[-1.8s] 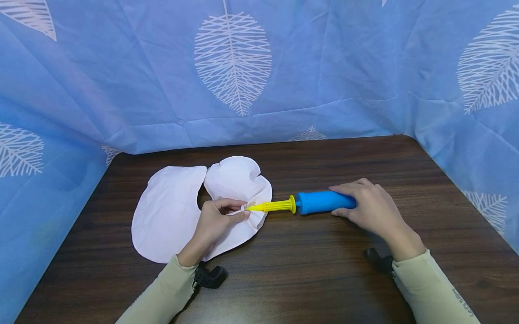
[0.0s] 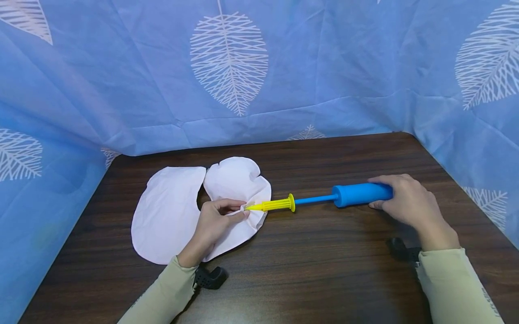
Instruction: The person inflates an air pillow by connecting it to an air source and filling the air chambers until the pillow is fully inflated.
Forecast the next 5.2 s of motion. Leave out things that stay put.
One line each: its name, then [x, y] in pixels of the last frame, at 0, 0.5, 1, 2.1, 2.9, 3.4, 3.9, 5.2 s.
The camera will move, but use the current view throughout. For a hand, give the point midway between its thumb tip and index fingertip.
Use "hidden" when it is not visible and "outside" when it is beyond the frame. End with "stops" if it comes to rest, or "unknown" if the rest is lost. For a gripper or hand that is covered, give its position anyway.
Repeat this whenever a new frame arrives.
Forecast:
blue and yellow hand pump: [344, 195] [350, 194] [338, 195] [325, 198] [315, 200] [302, 202] [306, 201] [353, 196]
right hand: [375, 192] [381, 192] [369, 192] [356, 194] [346, 196] [332, 198] [339, 197] [385, 193]

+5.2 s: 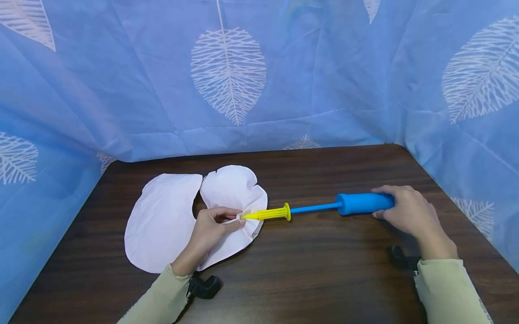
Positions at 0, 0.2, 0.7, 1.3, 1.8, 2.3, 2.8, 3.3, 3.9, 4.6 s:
blue and yellow hand pump: [347, 204] [345, 205] [315, 208] [299, 212] [314, 210] [337, 207] [338, 206] [320, 207] [296, 211] [328, 206]
right hand: [378, 202] [375, 202] [346, 205] [329, 208] [344, 206] [366, 203] [368, 204] [350, 204] [324, 208] [359, 203]

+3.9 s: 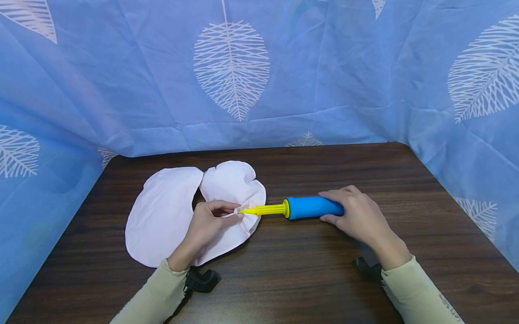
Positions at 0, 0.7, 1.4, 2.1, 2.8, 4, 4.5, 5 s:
blue and yellow hand pump: [298, 208] [329, 204] [343, 202] [300, 206] [297, 206] [344, 203] [310, 206] [296, 208]
right hand: [326, 206] [361, 201] [375, 200] [337, 203] [335, 204] [380, 200] [343, 203] [328, 205]

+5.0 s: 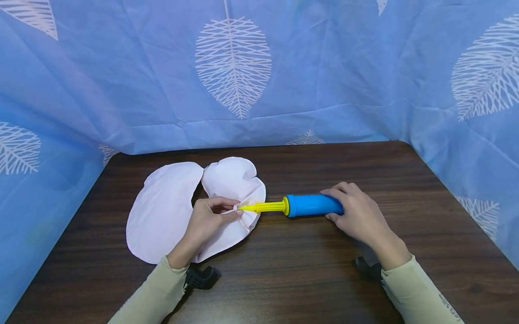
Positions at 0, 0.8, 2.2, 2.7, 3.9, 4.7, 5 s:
blue and yellow hand pump: [298, 206] [327, 202] [344, 202] [317, 204] [321, 203] [346, 201] [345, 201]
right hand: [329, 204] [364, 199] [381, 198] [352, 201] [358, 199] [384, 198] [382, 198]

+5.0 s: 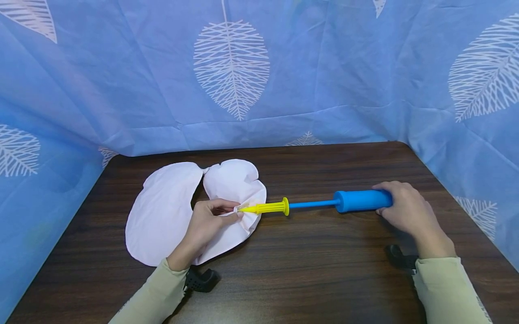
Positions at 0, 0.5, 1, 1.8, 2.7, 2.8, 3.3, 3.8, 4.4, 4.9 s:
blue and yellow hand pump: [344, 202] [320, 203] [298, 205] [310, 204] [340, 202] [341, 202] [344, 202] [327, 202] [298, 205] [302, 205]
right hand: [381, 198] [356, 200] [332, 202] [348, 201] [380, 197] [380, 197] [385, 197] [366, 197] [334, 202] [342, 201]

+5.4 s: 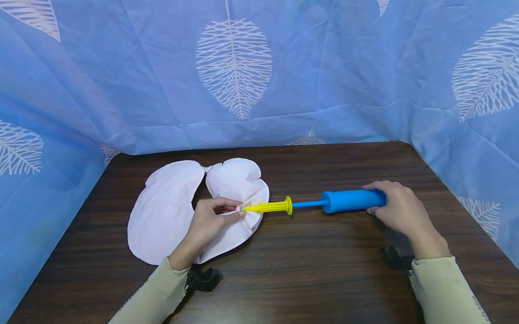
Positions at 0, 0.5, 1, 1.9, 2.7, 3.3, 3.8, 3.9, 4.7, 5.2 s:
blue and yellow hand pump: [332, 202] [345, 201] [343, 202] [301, 206] [329, 201] [347, 202] [345, 202] [345, 202] [314, 205] [302, 206]
right hand: [372, 198] [386, 198] [383, 198] [336, 203] [370, 198] [389, 197] [387, 198] [386, 198] [354, 201] [337, 202]

